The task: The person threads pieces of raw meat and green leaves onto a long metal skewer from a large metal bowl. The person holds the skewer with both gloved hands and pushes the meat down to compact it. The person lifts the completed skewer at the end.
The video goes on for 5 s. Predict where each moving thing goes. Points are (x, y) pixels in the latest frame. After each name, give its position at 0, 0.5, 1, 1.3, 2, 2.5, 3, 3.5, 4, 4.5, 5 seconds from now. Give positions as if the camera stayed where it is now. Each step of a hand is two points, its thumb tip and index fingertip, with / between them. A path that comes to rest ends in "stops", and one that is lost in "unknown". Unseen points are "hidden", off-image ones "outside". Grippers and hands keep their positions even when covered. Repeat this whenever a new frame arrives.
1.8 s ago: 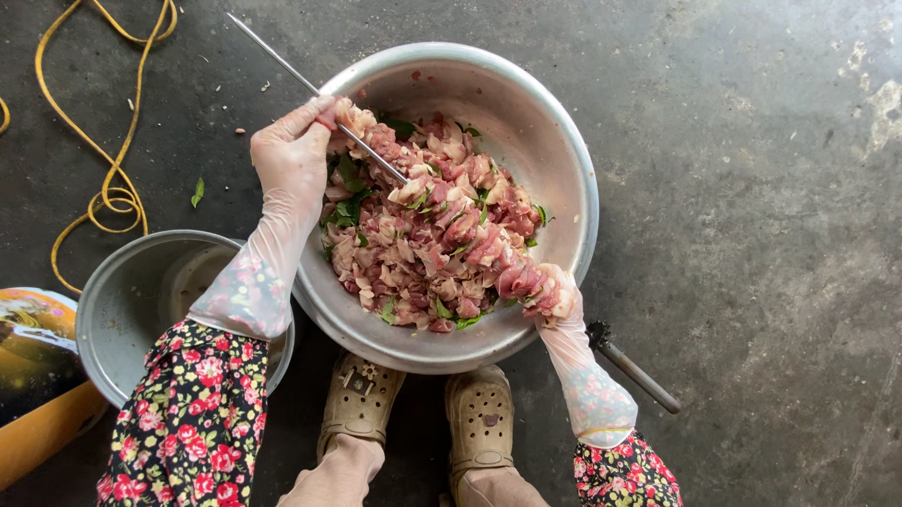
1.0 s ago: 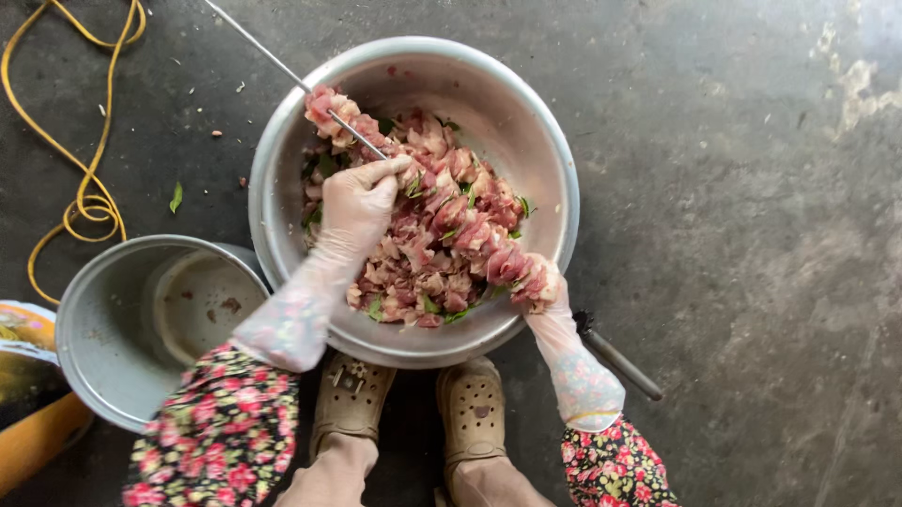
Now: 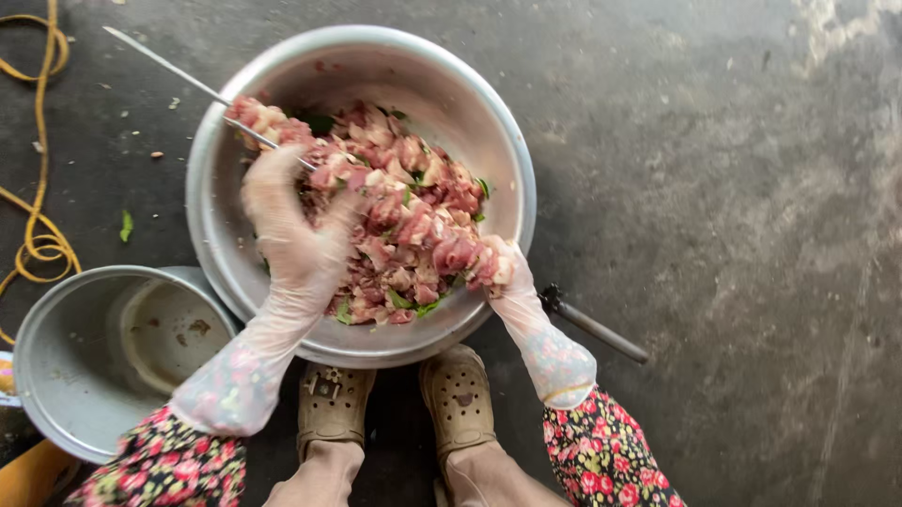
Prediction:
long metal skewer loaded with meat: (395, 211) (383, 190) (394, 202) (387, 204) (402, 201) (415, 204) (415, 199) (415, 209) (410, 200) (413, 204) (418, 206)
piece of raw meat: hidden hidden hidden hidden hidden (324, 239) (245, 142) (237, 112) (319, 149) hidden hidden
piece of raw meat: hidden hidden hidden hidden hidden hidden hidden hidden hidden (232, 126) (217, 109)
left hand: (369, 209)/(323, 165) (446, 256)/(464, 227) (396, 289)/(398, 274) (353, 289)/(345, 268) (325, 282)/(340, 274) (323, 247)/(317, 239) (256, 161)/(244, 120) (240, 119)/(248, 112) (305, 153)/(306, 120) (230, 118)/(237, 131) (227, 116)/(219, 103)
right hand: (480, 263)/(473, 256) (479, 256)/(477, 243) (496, 251)/(486, 247) (497, 245)/(485, 246) (497, 250)/(489, 246) (516, 243)/(501, 245) (515, 247)/(501, 245) (506, 253)/(496, 248) (513, 249)/(501, 242) (508, 251)/(495, 249) (515, 248)/(502, 244)

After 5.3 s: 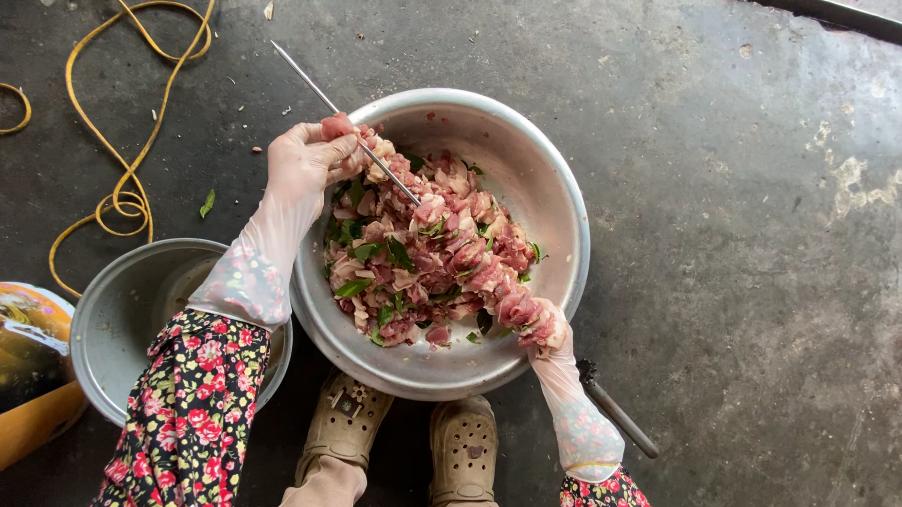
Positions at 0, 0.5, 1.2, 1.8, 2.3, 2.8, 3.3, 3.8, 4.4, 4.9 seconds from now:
piece of raw meat: (337, 128) (350, 128) (423, 190) hidden hidden hidden hidden hidden hidden hidden
green leaf: hidden hidden hidden hidden (361, 132) (397, 166) (393, 173) stops
piece of raw meat: hidden hidden hidden hidden hidden hidden hidden (361, 195) (332, 150) (339, 126)
left hand: (349, 136)/(350, 130) (354, 136)/(363, 126) (401, 217)/(413, 195) (351, 201)/(352, 199) (351, 138)/(353, 132) (382, 168)/(386, 164) (360, 235)/(357, 220) (343, 200)/(363, 172) (328, 140)/(339, 136) (344, 119)/(351, 113)

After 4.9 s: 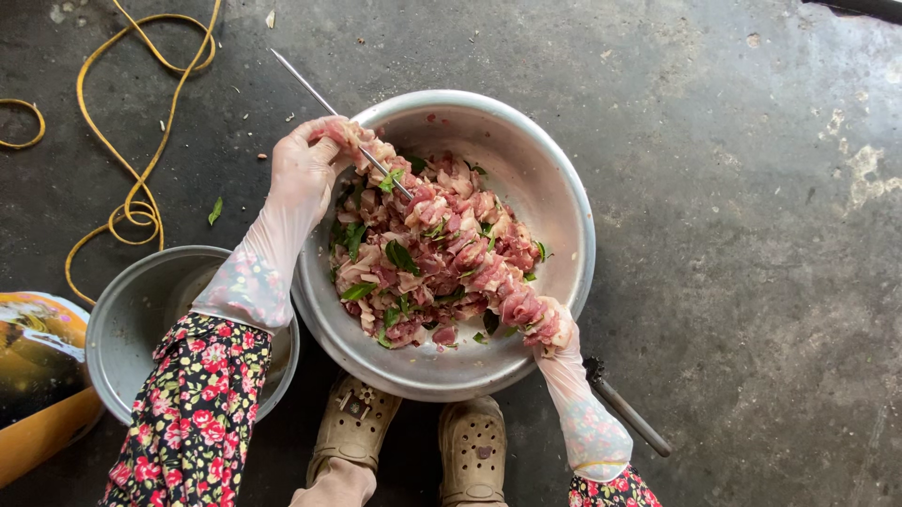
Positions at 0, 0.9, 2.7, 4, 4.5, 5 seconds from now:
long metal skewer loaded with meat: (467, 253) (467, 252) (444, 213) hidden hidden (429, 213)
left hand: (340, 126)/(347, 121) (357, 138)/(365, 128) (385, 184)/(387, 184) unknown
right hand: (554, 307)/(540, 302) (554, 305)/(541, 300) (522, 273)/(508, 278) unknown

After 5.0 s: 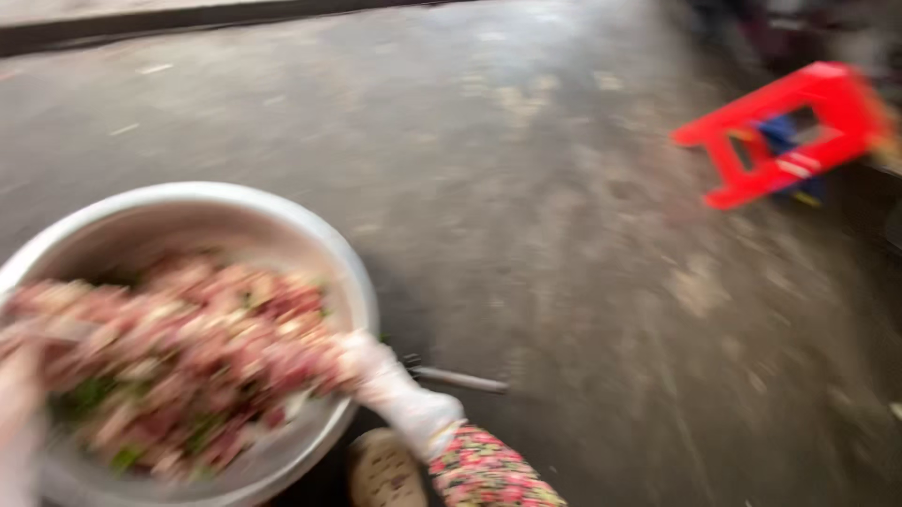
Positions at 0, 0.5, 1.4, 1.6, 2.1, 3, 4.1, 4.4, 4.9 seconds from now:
long metal skewer loaded with meat: (197, 345) (246, 354) (236, 358) stops
piece of raw meat: hidden outside outside (78, 361) hidden hidden hidden hidden hidden
green leaf: hidden hidden hidden hidden hidden hidden (123, 409) (18, 371) (6, 347)
left hand: (66, 317)/(62, 307) outside (0, 359)/(27, 341) (61, 375)/(52, 337) (9, 395)/(23, 379) (1, 374)/(5, 368) (130, 439)/(121, 425) outside outside
right hand: (326, 357)/(318, 364) (340, 361)/(328, 364) (336, 369)/(329, 366) (340, 358)/(329, 358) (344, 358)/(333, 359) (343, 361)/(332, 363) (351, 361)/(333, 360) (350, 364)/(340, 362) (353, 355)/(340, 360)

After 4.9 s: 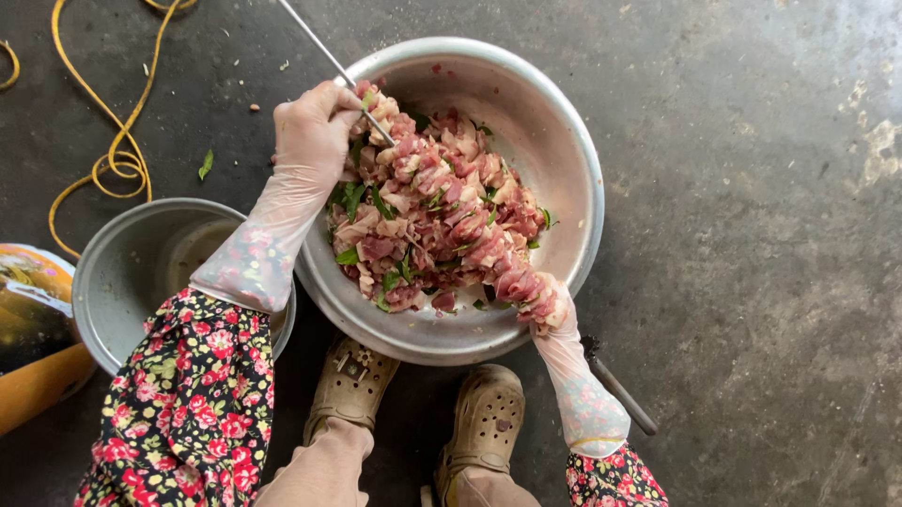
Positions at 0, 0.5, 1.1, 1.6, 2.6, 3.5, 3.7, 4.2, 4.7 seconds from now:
green leaf: (366, 101) (385, 134) (385, 134) hidden hidden hidden hidden hidden hidden
piece of raw meat: hidden hidden (352, 97) (405, 140) hidden hidden hidden hidden hidden
piece of raw meat: hidden hidden hidden hidden (346, 117) (355, 102) (366, 104) (367, 114) (367, 124)
left hand: (360, 106)/(359, 103) (369, 235)/(376, 231) (353, 105)/(359, 94) (394, 144)/(403, 118) (350, 124)/(355, 114) (354, 100)/(368, 93) (356, 99)/(373, 94) (361, 108)/(375, 96) (363, 99)/(378, 95)

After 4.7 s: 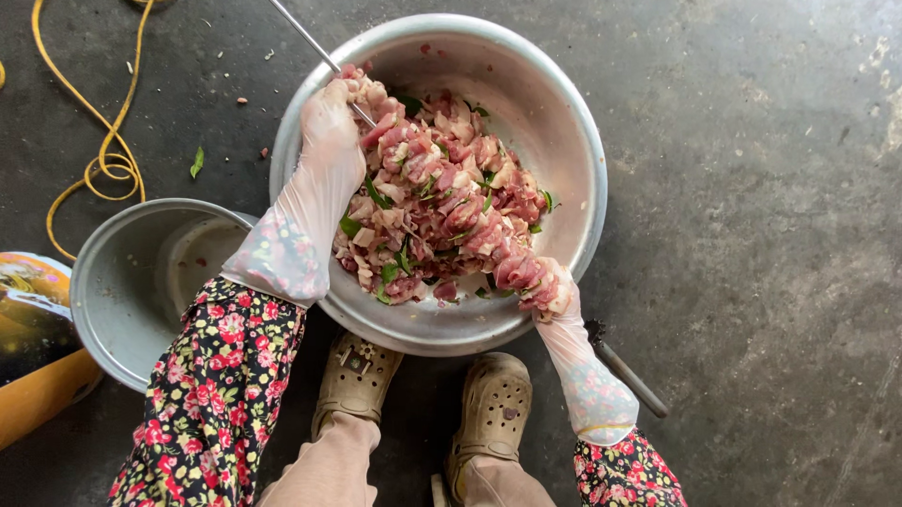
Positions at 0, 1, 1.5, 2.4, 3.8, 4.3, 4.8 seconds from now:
piece of raw meat: hidden (365, 183) (333, 91) hidden hidden hidden hidden
left hand: (349, 87)/(364, 81) (367, 190)/(373, 180) (340, 100)/(346, 82) (368, 194)/(367, 194) (368, 109)/(383, 93) (401, 249)/(400, 245) (324, 123)/(323, 112)

